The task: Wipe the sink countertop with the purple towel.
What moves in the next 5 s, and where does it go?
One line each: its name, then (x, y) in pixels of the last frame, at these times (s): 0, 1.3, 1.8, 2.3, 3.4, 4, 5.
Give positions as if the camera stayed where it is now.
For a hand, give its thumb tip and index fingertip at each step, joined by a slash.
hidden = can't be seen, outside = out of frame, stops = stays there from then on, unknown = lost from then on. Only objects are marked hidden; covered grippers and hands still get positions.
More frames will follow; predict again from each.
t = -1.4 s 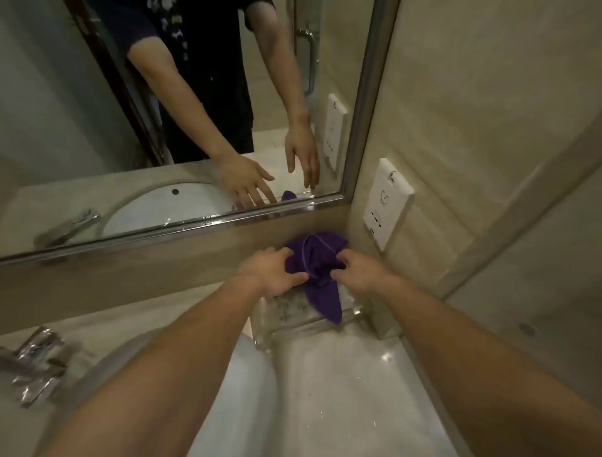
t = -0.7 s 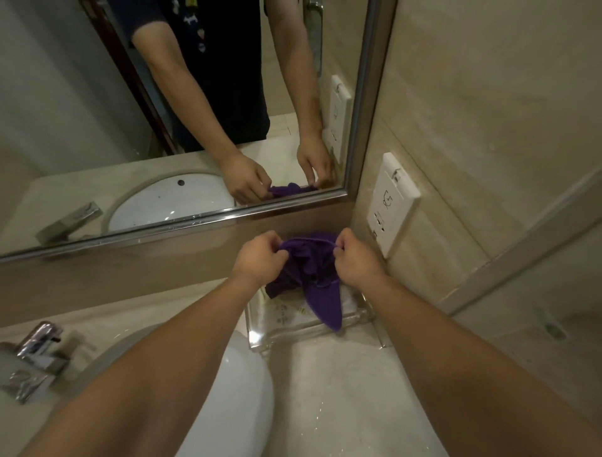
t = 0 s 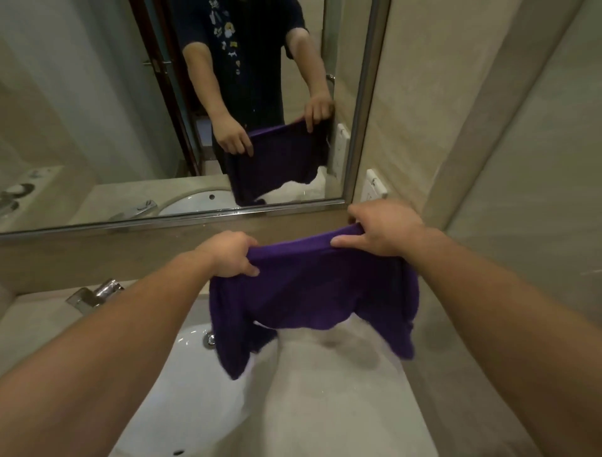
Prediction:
purple towel: (315, 287) (335, 326) (334, 347) (334, 368) (338, 421) outside (363, 452)
left hand: (258, 271)/(257, 262) (323, 345)/(323, 302) (320, 337)/(311, 340) (327, 346)/(324, 322) (330, 410)/(330, 373) (334, 454)/(335, 413) (352, 447)/(343, 414)
right hand: (330, 238)/(355, 225) (342, 331)/(342, 293) (341, 339)/(356, 330) (336, 348)/(338, 316) (342, 407)/(341, 367) outside/(351, 410) (380, 429)/(401, 392)

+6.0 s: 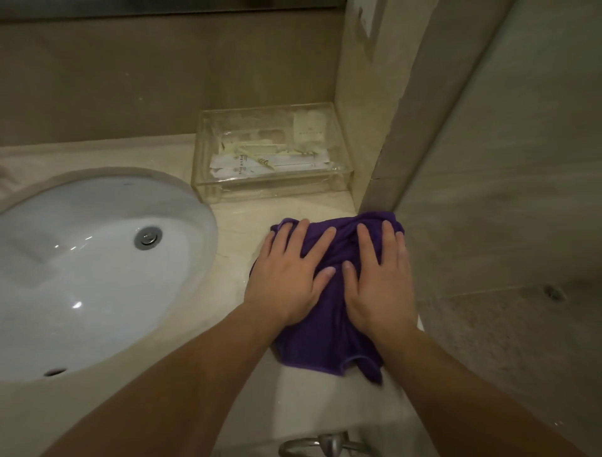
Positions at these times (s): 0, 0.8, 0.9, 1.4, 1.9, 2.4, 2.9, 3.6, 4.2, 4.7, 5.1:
purple towel: (334, 292) (280, 258) (279, 259) (281, 312) (285, 386) (273, 427) (239, 407) (244, 371) (201, 384) (110, 401) (31, 417)
left hand: (330, 264)/(328, 225) (269, 229)/(268, 199) (261, 232)/(262, 202) (254, 294)/(267, 261) (267, 438)/(274, 337) (216, 453)/(246, 402) (149, 405)/(154, 373) (242, 379)/(248, 327) (190, 405)/(204, 347) (92, 426)/(113, 363) (10, 440)/(40, 374)
right hand: (350, 260)/(365, 228) (287, 231)/(301, 196) (280, 231)/(292, 190) (287, 302)/(299, 248) (288, 415)/(307, 319) outside/(289, 384) (277, 394)/(310, 343) (253, 367)/(282, 330) (200, 380)/(235, 331) (100, 400)/(149, 341) (15, 418)/(76, 355)

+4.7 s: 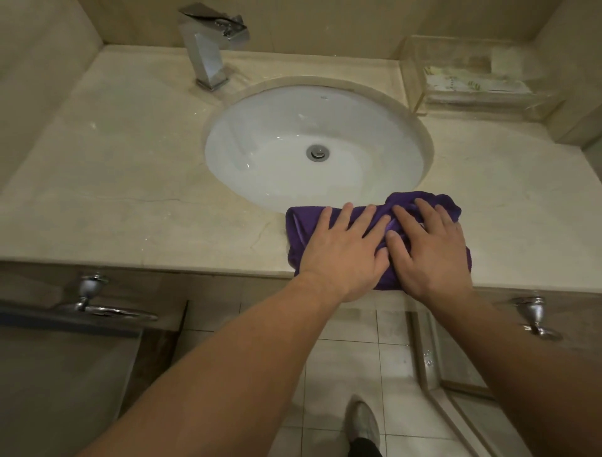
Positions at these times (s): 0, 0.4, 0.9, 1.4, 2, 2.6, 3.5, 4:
purple towel: (383, 237) (327, 237) (256, 233) (200, 229) (160, 222) (136, 221) (122, 185) (123, 164)
left hand: (385, 246)/(384, 211) (328, 243)/(330, 209) (254, 238)/(262, 205) (195, 230)/(207, 200) (151, 222)/(173, 195) (119, 212)/(148, 186) (101, 168)/(100, 151) (100, 145)/(103, 136)
right hand: (395, 228)/(400, 205) (336, 227)/(345, 205) (260, 223)/(277, 199) (199, 220)/(223, 195) (157, 214)/(187, 188) (131, 206)/(162, 182) (121, 167)/(152, 144) (123, 139)/(167, 123)

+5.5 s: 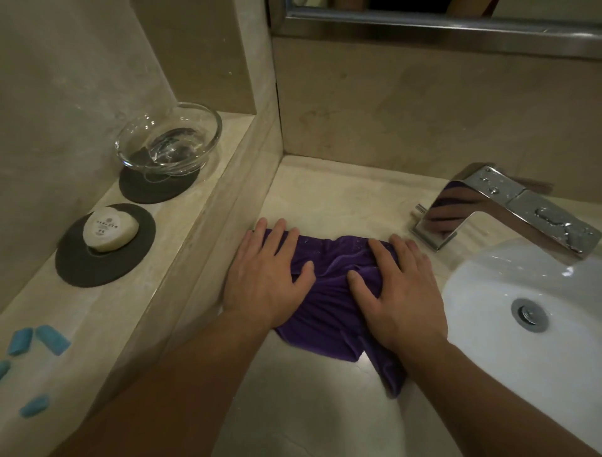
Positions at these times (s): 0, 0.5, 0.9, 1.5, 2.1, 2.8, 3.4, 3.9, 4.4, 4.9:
purple towel: (329, 294) (331, 261) (334, 234) (340, 212) (341, 200) (346, 199) (350, 168) (349, 178) (340, 184) (335, 200)
left hand: (308, 260)/(291, 228) (314, 227)/(300, 200) (319, 198)/(307, 177) (324, 177)/(307, 164) (323, 168)/(307, 165) (349, 170)/(324, 182) (324, 197)/(320, 158) (335, 173)/(339, 152) (329, 171)/(335, 156) (323, 184)/(332, 177)
right hand: (354, 268)/(373, 236) (354, 232)/(367, 211) (355, 203)/(368, 192) (363, 182)/(374, 181) (364, 171)/(375, 170) (352, 158)/(384, 166) (364, 176)/(381, 179) (360, 183)/(374, 167) (351, 178)/(370, 175) (345, 197)/(361, 193)

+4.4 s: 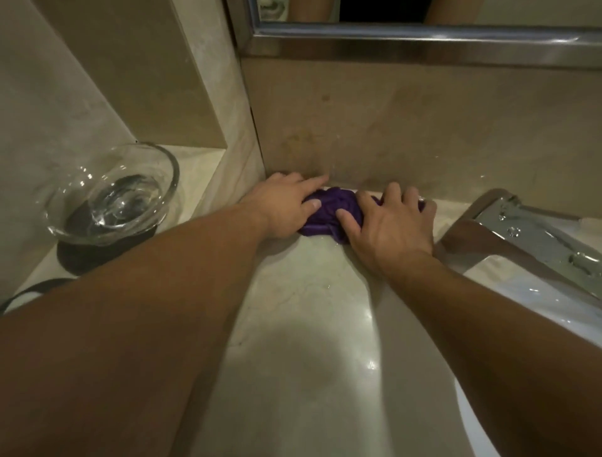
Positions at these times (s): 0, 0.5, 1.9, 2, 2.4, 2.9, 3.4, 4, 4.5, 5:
purple towel: (331, 212) (326, 231) (311, 394) (308, 408) (305, 454) outside outside outside outside outside
left hand: (318, 199)/(324, 179) (312, 214)/(322, 203) (281, 386)/(297, 350) (278, 399)/(295, 362) (267, 453)/(283, 405) outside/(279, 427) outside/(273, 453) outside outside outside
right hand: (343, 207)/(364, 199) (337, 230)/(356, 221) (328, 425)/(349, 352) (329, 444)/(348, 362) outside/(349, 405) outside outside outside outside outside

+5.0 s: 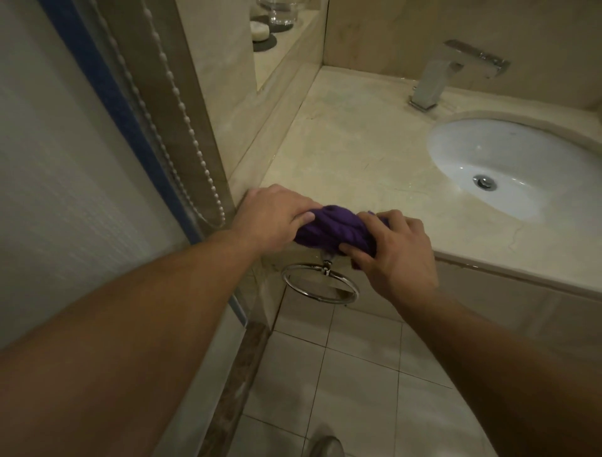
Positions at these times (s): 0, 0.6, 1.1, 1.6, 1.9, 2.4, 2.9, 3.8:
purple towel: (334, 230) (397, 169) (553, 45) outside outside outside (587, 87) (570, 98)
left hand: (313, 209)/(324, 204) (393, 108)/(389, 126) outside/(542, 7) outside outside outside/(596, 73) (572, 55)/(576, 71) (558, 64)/(562, 78)
right hand: (342, 243)/(359, 214) (437, 147)/(448, 157) outside outside outside outside/(594, 52) (592, 48)/(584, 73) (561, 48)/(542, 75)

